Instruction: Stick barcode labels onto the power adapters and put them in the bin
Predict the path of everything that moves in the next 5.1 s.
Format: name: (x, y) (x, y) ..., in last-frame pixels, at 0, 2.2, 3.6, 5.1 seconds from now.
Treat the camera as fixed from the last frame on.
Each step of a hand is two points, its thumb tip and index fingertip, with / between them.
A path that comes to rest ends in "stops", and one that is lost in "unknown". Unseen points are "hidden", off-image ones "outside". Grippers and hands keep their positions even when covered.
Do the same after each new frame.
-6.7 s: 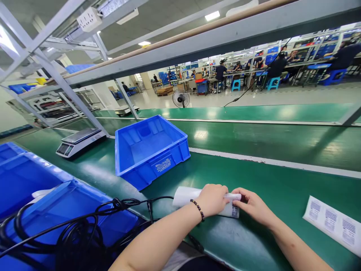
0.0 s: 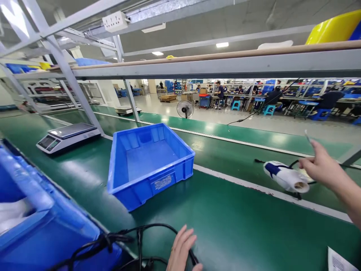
white and blue power adapter with black cord: (285, 177) (214, 237) stops
barcode label: (308, 139) (222, 247) (206, 248) (206, 247)
right hand: (299, 158)/(308, 141) (232, 250)/(232, 246) (216, 249)/(220, 245) (219, 250)/(220, 244)

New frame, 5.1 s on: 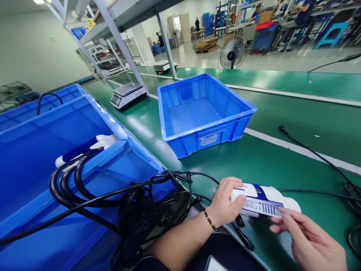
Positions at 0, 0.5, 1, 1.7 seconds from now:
left hand: (245, 200)/(244, 187) (251, 219)/(245, 187) (238, 197)/(237, 181) (248, 220)/(244, 187)
right hand: (280, 216)/(278, 210) (317, 225)/(319, 211) (214, 215)/(215, 189) (325, 200)/(310, 186)

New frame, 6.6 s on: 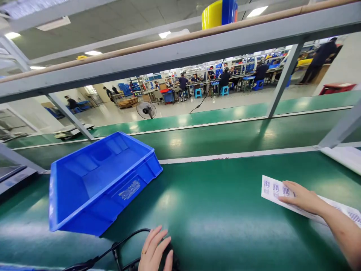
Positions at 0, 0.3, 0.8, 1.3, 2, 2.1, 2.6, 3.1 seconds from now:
full sheet of barcode labels: (307, 205) (312, 209) (307, 205) (306, 197) (227, 202) (217, 207) (208, 212) (208, 209)
left hand: (166, 251)/(172, 242) (172, 246)/(176, 236) (174, 248)/(177, 236) (175, 246)/(176, 236) (175, 229)/(174, 217) (181, 218)/(179, 207) (178, 206)/(180, 209) (176, 203)/(178, 209)
right hand: (281, 193)/(280, 183) (283, 192)/(283, 183) (285, 188)/(289, 186) (287, 174)/(290, 179) (204, 190)/(209, 195) (196, 198)/(203, 201) (178, 203)/(176, 204) (178, 202)/(176, 203)

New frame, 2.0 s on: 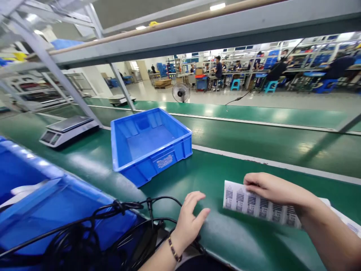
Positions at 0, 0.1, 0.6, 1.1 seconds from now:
full sheet of barcode labels: (274, 208) (258, 207) (240, 208) (240, 205)
left hand: (207, 208)/(206, 198) (214, 202)/(210, 191) (209, 190)/(208, 193) (207, 187)/(207, 192)
right hand: (244, 186)/(249, 193) (233, 190)/(239, 196) (208, 187)/(205, 187) (208, 186)/(204, 187)

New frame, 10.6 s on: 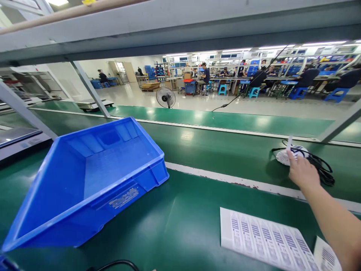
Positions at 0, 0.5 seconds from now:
white power adapter with bundled black cord: (293, 158) (276, 151)
barcode label: (289, 145) (253, 138)
right hand: (289, 165)/(286, 152) (269, 154)/(262, 143)

